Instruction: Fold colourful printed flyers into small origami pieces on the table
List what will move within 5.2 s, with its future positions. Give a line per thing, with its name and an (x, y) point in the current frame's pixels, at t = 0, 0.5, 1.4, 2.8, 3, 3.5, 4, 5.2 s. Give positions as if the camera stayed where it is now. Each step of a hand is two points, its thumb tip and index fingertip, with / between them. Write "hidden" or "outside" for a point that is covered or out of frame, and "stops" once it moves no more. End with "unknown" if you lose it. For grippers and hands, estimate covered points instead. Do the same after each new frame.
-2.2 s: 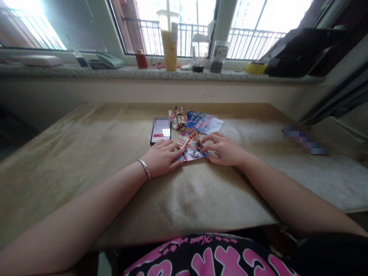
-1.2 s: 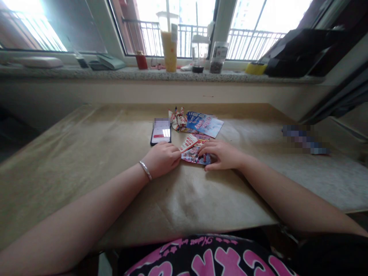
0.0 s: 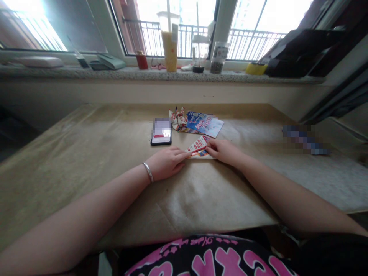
left hand: (183, 164)/(192, 155) (184, 164)/(193, 156) (186, 165)/(195, 158) (183, 162)/(192, 160) (183, 161)/(191, 161) (183, 161)/(190, 161) (178, 162)/(189, 161) (174, 161)/(182, 164)
right hand: (206, 149)/(208, 152) (205, 148)/(209, 149) (208, 146)/(211, 145) (197, 152)/(200, 152) (197, 152)/(200, 153) (193, 154)/(197, 153) stops

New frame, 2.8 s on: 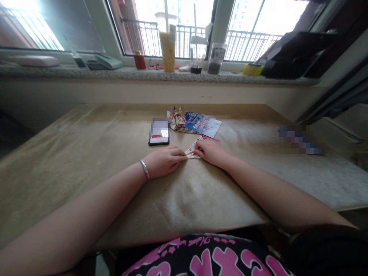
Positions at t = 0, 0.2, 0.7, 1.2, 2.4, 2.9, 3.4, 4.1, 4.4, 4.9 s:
left hand: (180, 162)/(189, 160) (180, 161)/(188, 160) (180, 161)/(187, 161) (175, 162)/(186, 161) (171, 160)/(179, 164) (172, 161)/(177, 164) (178, 161)/(186, 161) stops
right hand: (194, 152)/(197, 152) (194, 152)/(197, 153) (190, 154)/(194, 153) (190, 155)/(193, 154) (191, 155)/(194, 154) (190, 155)/(194, 155) (191, 156)/(187, 158) (198, 159)/(194, 160) (200, 158)/(198, 160) (200, 155)/(198, 158)

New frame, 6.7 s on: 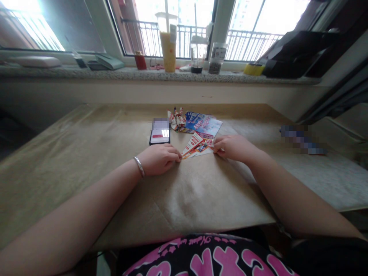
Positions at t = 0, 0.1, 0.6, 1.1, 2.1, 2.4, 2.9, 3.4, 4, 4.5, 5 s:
red and white printed flyer: (199, 146) (199, 146) (199, 145) (195, 147) (193, 151) stops
left hand: (171, 160)/(180, 164) (172, 161)/(179, 165) (170, 162)/(177, 166) (175, 162)/(179, 166) (185, 167)/(193, 161) (185, 167)/(193, 159) (188, 168)/(193, 153) (188, 167)/(196, 157) (190, 167)/(197, 157) stops
right hand: (220, 152)/(217, 156) (220, 152)/(217, 156) (222, 151)/(218, 154) (208, 149)/(208, 146) (199, 151)/(196, 146) (200, 151)/(201, 148) (197, 150)/(196, 144) stops

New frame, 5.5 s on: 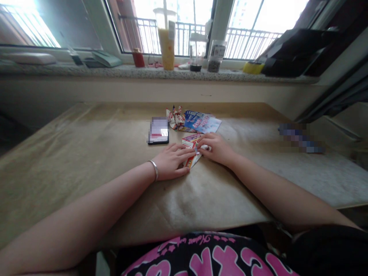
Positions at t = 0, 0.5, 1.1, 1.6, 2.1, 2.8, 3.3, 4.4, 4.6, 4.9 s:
left hand: (190, 169)/(196, 154) (187, 166)/(194, 157) (184, 164)/(191, 155) (185, 163)/(192, 155) (184, 163)/(187, 164) (184, 163)/(189, 164) (185, 164)/(189, 164) (185, 164)/(192, 163) (185, 164)/(191, 163) (185, 162)/(193, 159)
right hand: (198, 151)/(197, 151) (193, 164)/(189, 166) (192, 163)/(187, 164) (195, 161)/(188, 163) (195, 161)/(189, 162) (196, 160)/(191, 162) (198, 159)/(192, 161) (198, 160)/(193, 160) (199, 156)/(195, 157) (200, 152)/(197, 150)

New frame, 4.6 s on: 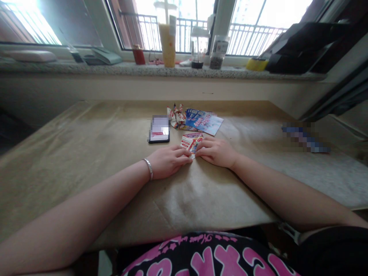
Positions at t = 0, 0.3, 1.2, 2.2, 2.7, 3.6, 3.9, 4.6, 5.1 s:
left hand: (186, 163)/(192, 162) (185, 162)/(193, 159) (184, 164)/(194, 156) (185, 164)/(194, 157) (184, 164)/(195, 160) (183, 165)/(193, 160) (185, 163)/(192, 161) (183, 162)/(187, 162) (177, 162)/(181, 165)
right hand: (200, 155)/(196, 157) (201, 152)/(198, 150) (201, 152)/(197, 151) (202, 156)/(198, 158) (207, 153)/(203, 155) (213, 146)/(207, 147) (200, 153)/(194, 154) (200, 156)/(191, 158) (205, 151)/(201, 154)

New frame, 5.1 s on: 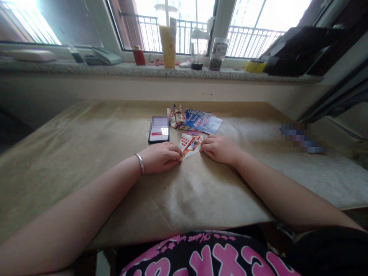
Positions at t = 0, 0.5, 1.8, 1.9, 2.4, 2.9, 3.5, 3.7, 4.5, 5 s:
red and white printed flyer: (190, 145) (189, 144) (190, 145) (191, 145) (192, 144) (191, 149) (192, 148) (192, 149) stops
left hand: (177, 161)/(181, 164) (178, 157)/(184, 155) (172, 157)/(177, 166) (172, 157)/(176, 166) (172, 158)/(180, 163) (182, 159)/(189, 153) (184, 162)/(188, 153) (184, 162)/(189, 153) (176, 153)/(181, 151) (173, 154)/(177, 151)
right hand: (205, 151)/(200, 153) (196, 159)/(185, 160) (204, 151)/(200, 155) (207, 149)/(204, 153) (211, 142)/(209, 143) (201, 148)/(198, 141) (207, 136)/(204, 143) (205, 144)/(206, 149) (204, 157)/(196, 137) (205, 160)/(199, 146)

